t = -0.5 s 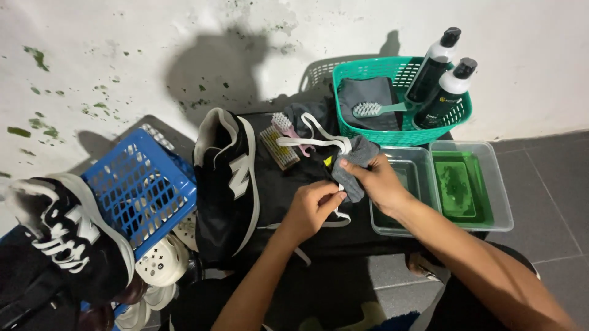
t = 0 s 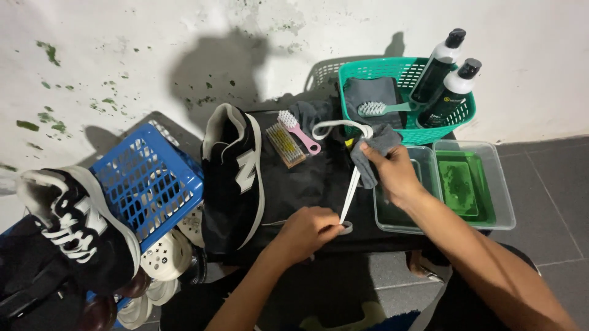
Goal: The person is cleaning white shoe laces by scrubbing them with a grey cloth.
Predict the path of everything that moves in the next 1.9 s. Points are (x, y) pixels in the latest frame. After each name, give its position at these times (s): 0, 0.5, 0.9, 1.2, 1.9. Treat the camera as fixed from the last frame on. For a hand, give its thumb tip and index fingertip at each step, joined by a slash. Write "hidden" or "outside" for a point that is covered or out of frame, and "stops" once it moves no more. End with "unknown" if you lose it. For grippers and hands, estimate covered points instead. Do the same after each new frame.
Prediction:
grey cloth: (374, 152) (360, 160) (357, 163) (358, 164) (361, 160)
white shoelace: (352, 187) (335, 184) (338, 186) (341, 189) (351, 196)
left hand: (342, 225)/(328, 233) (344, 194)/(336, 176) (340, 187)/(337, 188) (344, 190)/(338, 197) (353, 215)/(342, 223)
right hand: (360, 146)/(359, 149) (347, 156)/(345, 162) (342, 161)/(343, 171) (342, 161)/(342, 166) (346, 157)/(346, 159)

